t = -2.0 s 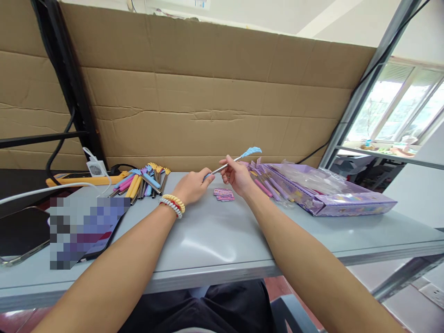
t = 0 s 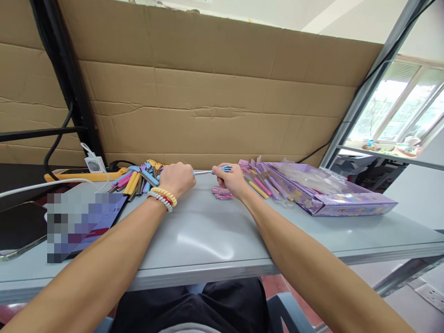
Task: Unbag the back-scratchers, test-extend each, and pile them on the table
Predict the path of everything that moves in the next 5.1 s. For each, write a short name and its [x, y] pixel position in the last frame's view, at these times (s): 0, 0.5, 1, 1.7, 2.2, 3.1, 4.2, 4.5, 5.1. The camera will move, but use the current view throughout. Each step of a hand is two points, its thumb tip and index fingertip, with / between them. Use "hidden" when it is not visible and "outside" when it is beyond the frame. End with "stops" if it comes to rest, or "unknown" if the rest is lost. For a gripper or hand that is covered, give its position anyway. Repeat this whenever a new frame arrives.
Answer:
blue-headed metal back-scratcher: [208, 172] [208, 172] [210, 174] [237, 167] [265, 158] [249, 166] [240, 164] [234, 166] [237, 163]
blue handle grip: hidden hidden hidden [219, 182] [190, 217] [143, 160] [152, 184] stops
left hand: [190, 175]/[186, 177] [189, 176]/[187, 177] [194, 179]/[190, 182] [222, 191]/[222, 190] [233, 212]/[214, 202] [154, 168]/[151, 159] [220, 181]/[213, 190] [214, 178]/[209, 189] [213, 178]/[209, 186]
right hand: [211, 167]/[215, 175] [208, 167]/[216, 174] [210, 170]/[216, 177] [218, 159]/[231, 157] [265, 141]/[281, 150] [252, 155]/[251, 155] [278, 142]/[250, 158] [268, 147]/[243, 154] [273, 144]/[243, 149]

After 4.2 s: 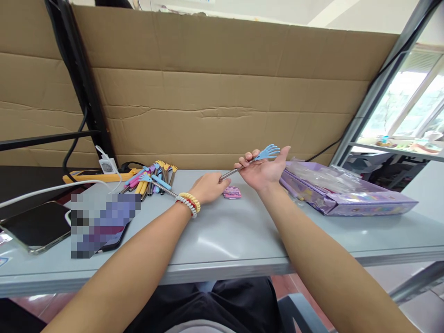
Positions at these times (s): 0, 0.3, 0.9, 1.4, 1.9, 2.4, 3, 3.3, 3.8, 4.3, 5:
blue-headed metal back-scratcher: [248, 163] [242, 165] [246, 161] [245, 164] [246, 164] [240, 165] [233, 167] [180, 150] [146, 158] [176, 175] hidden
left hand: [229, 180]/[222, 189] [222, 177]/[217, 188] [221, 177]/[217, 186] [222, 180]/[217, 187] [222, 182]/[217, 188] [220, 179]/[215, 186] [217, 175]/[215, 182] [175, 160]/[175, 159] [150, 163]/[142, 158] [184, 176]/[179, 171] [180, 181]/[179, 178]
right hand: [288, 140]/[259, 156] [277, 145]/[252, 153] [283, 143]/[252, 148] [281, 143]/[249, 151] [280, 143]/[249, 151] [273, 147]/[248, 157] [262, 147]/[237, 158] [251, 147]/[233, 162] [231, 157]/[222, 173] [226, 162]/[219, 179] [221, 167]/[218, 181]

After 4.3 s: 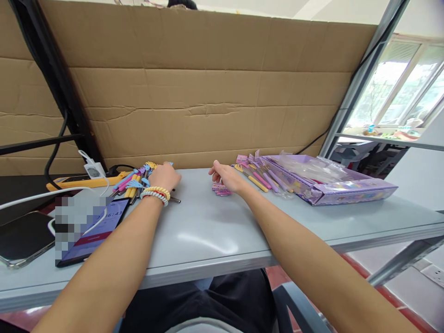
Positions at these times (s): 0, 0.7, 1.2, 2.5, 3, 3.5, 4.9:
blue-headed metal back-scratcher: [155, 192] [155, 192] [155, 192] [149, 197] hidden hidden [233, 171]
right hand: [214, 160]/[210, 177] [210, 165]/[209, 179] [210, 166]/[211, 179] [220, 178]/[223, 181] [217, 180]/[221, 183] [216, 181]/[220, 183] [233, 149]/[234, 162]

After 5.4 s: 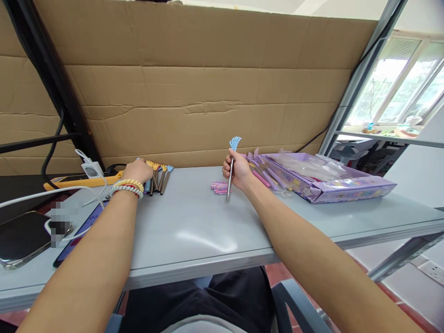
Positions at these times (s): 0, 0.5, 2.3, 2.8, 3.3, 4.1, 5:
blue-headed metal back-scratcher: [231, 169] [228, 169] [221, 174] [221, 174] [220, 174] [221, 162] [146, 170]
right hand: [229, 145]/[231, 160] [227, 145]/[226, 162] [214, 150]/[215, 170] [215, 149]/[215, 170] [214, 150]/[214, 170] [218, 152]/[215, 163] [211, 157]/[209, 172]

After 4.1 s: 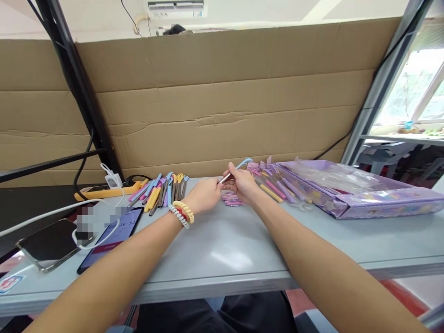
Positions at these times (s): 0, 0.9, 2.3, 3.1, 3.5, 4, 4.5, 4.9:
blue-headed metal back-scratcher: [232, 173] [160, 181] hidden hidden hidden hidden hidden hidden
yellow back-scratcher: [264, 187] [264, 187] [264, 187] [260, 186] [254, 180] [244, 171] [226, 175] [217, 181]
clear plastic sleeve with purple header: [262, 186] [262, 186] [262, 186] [259, 185] [252, 178] [241, 168] [224, 172] [211, 176]
left hand: [223, 185]/[220, 191] [171, 174]/[169, 175] [220, 196]/[214, 201] [222, 196]/[214, 202] [223, 196]/[214, 202] [219, 191]/[214, 197] [218, 167]/[221, 186] [222, 171]/[223, 179]
right hand: [229, 163]/[225, 174] [222, 168]/[220, 183] [266, 182]/[271, 179] [263, 186]/[266, 182] unknown

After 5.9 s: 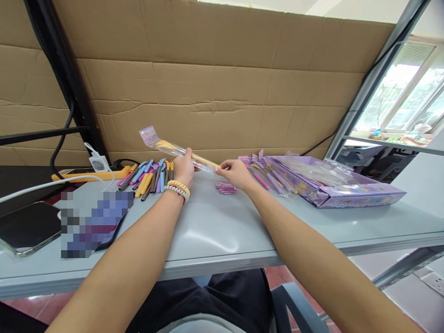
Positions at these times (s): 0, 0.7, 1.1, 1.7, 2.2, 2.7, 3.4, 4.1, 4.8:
yellow back-scratcher: [190, 155] [198, 159] [202, 160] [208, 161] [215, 166] [227, 161] [232, 151] [251, 159] [256, 145]
clear plastic sleeve with purple header: [179, 152] [172, 154] [172, 152] [172, 150] [179, 149] [170, 149] [199, 154] [230, 161] [231, 167]
right hand: [214, 170]/[219, 173] [217, 169]/[224, 172] [217, 168]/[222, 175] [220, 171]/[223, 174] [218, 174]/[221, 174] [228, 169]/[235, 174] [225, 164]/[230, 166] [249, 168]/[251, 167] [240, 145]/[239, 161]

